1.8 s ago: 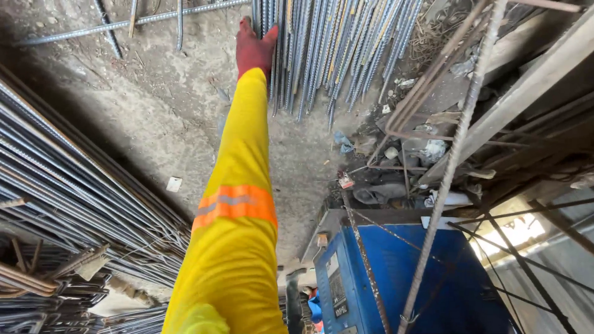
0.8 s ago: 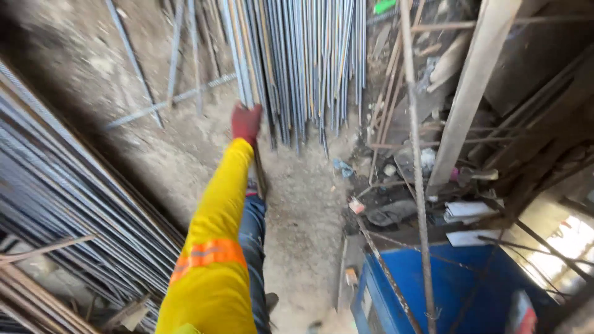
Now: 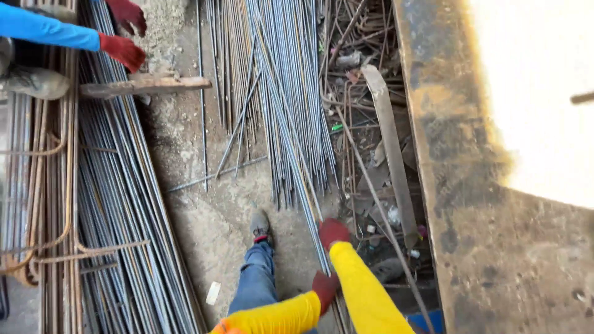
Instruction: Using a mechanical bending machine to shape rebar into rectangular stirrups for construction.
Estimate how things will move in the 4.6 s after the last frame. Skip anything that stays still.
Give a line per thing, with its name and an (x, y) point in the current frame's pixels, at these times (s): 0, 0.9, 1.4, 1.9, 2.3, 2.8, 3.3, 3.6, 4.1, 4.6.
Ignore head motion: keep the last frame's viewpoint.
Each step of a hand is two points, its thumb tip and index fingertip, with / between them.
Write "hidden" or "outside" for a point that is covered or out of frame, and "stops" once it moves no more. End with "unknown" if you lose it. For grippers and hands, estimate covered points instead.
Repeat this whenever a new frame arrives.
bunch of steel rebar rods: (291, 148) (330, 191) (339, 293) (316, 296) outside outside outside outside outside outside
left hand: (336, 269)/(322, 274) (312, 270)/(317, 266) unknown
right hand: (319, 222)/(326, 230) (343, 259)/(341, 263) outside outside outside outside outside outside outside outside

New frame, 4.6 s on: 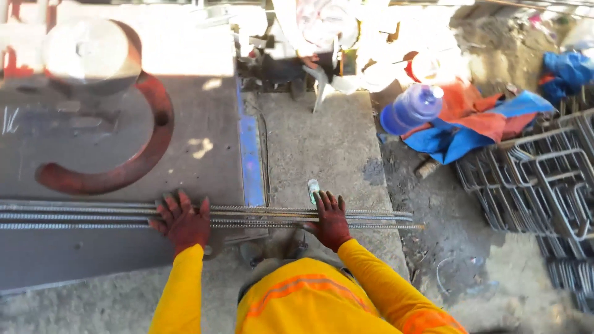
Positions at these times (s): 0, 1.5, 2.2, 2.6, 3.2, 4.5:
bunch of steel rebar rods: (111, 215) (165, 217) (139, 221) (136, 223) (128, 221) (121, 219)
left hand: (206, 200)/(179, 192) (266, 227)/(270, 226) (257, 213)/(258, 215) (268, 220)/(260, 220) (251, 215)/(252, 219) (256, 230)/(253, 229)
right hand: (305, 226)/(314, 194) (394, 208)/(390, 203) (331, 218)/(327, 213) (328, 217)/(328, 213) (333, 210)/(336, 211) (328, 215)/(330, 215)

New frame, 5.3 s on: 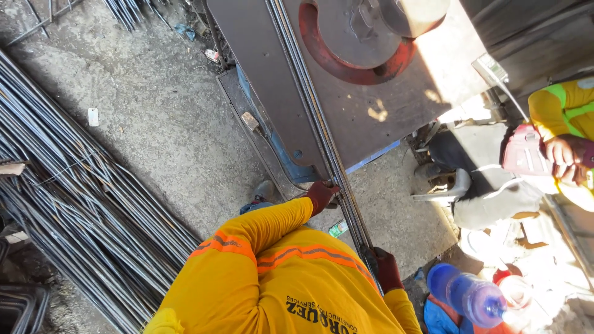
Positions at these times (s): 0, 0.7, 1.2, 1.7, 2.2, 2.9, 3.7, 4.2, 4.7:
bunch of steel rebar rods: (295, 61) (298, 72) (305, 85) (304, 90) (299, 75) (304, 74) (307, 77) (277, 35) (284, 31)
left hand: (339, 187)/(339, 189) (344, 180)/(336, 184) (336, 187)/(335, 187) (343, 188)/(334, 194) (340, 188)/(336, 195) (351, 191)/(342, 197) (346, 178)/(342, 191) (276, 29)/(283, 48) (302, 20)/(287, 45)
right hand: (366, 251)/(368, 259) (368, 249)/(366, 253) (365, 248)/(365, 255) (365, 247)/(365, 254) (366, 251)/(366, 258) (370, 253)/(367, 259) (352, 225)/(349, 235) unknown

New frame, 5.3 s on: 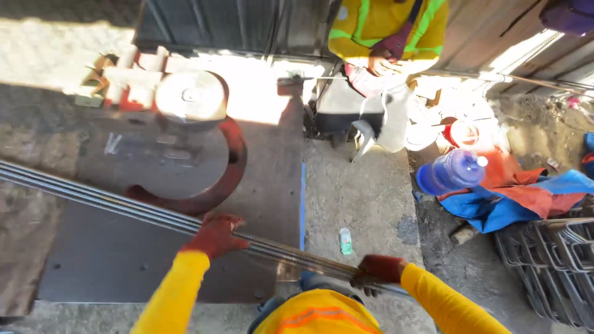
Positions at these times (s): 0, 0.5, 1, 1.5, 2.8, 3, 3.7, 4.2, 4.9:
bunch of steel rebar rods: (190, 225) (208, 164) (220, 146) (217, 154) (198, 161) (199, 164) (202, 169) (194, 162) (195, 161)
left hand: (244, 242)/(241, 217) (249, 172)/(243, 169) (255, 156)/(248, 149) (249, 158)/(251, 160) outside outside outside outside outside
right hand: (354, 283)/(359, 291) (379, 189)/(376, 186) (373, 155)/(372, 156) (368, 178)/(362, 180) (357, 189)/(363, 185) (360, 189)/(363, 183) (362, 195)/(365, 190) (365, 191)/(365, 185) (360, 194)/(366, 188)

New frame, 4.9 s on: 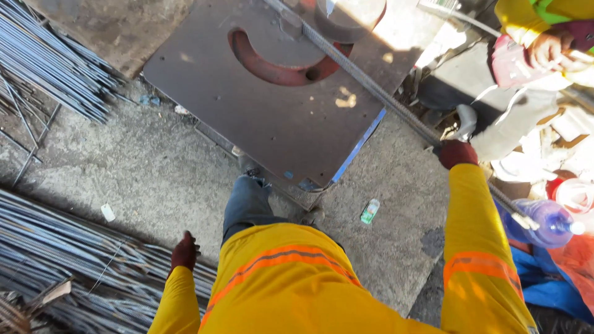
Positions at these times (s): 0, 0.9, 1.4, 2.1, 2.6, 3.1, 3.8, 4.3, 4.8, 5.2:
bunch of steel rebar rods: (304, 30) (305, 30) (286, 12) (259, 0) outside outside outside outside (291, 4) outside
left hand: (187, 243)/(194, 236) (97, 15)/(81, 5) unknown
right hand: (433, 150)/(441, 150) (362, 200)/(366, 199) (250, 201)/(253, 202) (154, 147)/(162, 156) (160, 147)/(166, 155) (169, 136)/(169, 150) (167, 130)/(164, 144) (182, 135)/(181, 156) (307, 165)/(321, 188) (356, 77)/(380, 97)

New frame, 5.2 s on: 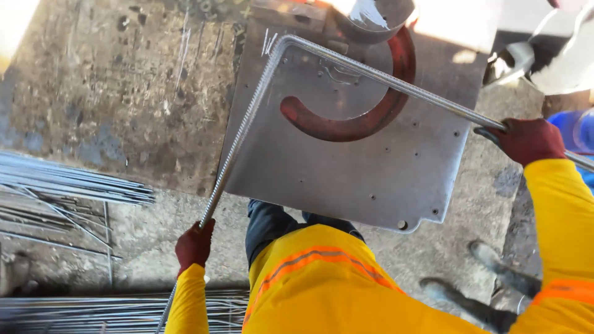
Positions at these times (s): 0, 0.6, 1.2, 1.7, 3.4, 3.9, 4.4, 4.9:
bunch of steel rebar rods: (302, 44) (275, 45) (276, 47) (251, 55) (269, 46) (257, 46) (237, 53) (227, 95)
left hand: (213, 221)/(207, 230) (215, 221)/(211, 231) (213, 223)/(211, 231) (181, 267)/(182, 255) unknown
right hand: (479, 131)/(508, 139) (451, 98)/(476, 96) (427, 105)/(459, 84) (244, 93)/(250, 93) (242, 85)/(251, 93) (228, 80)/(237, 88) (225, 74)/(237, 88) (372, 239)/(396, 233)

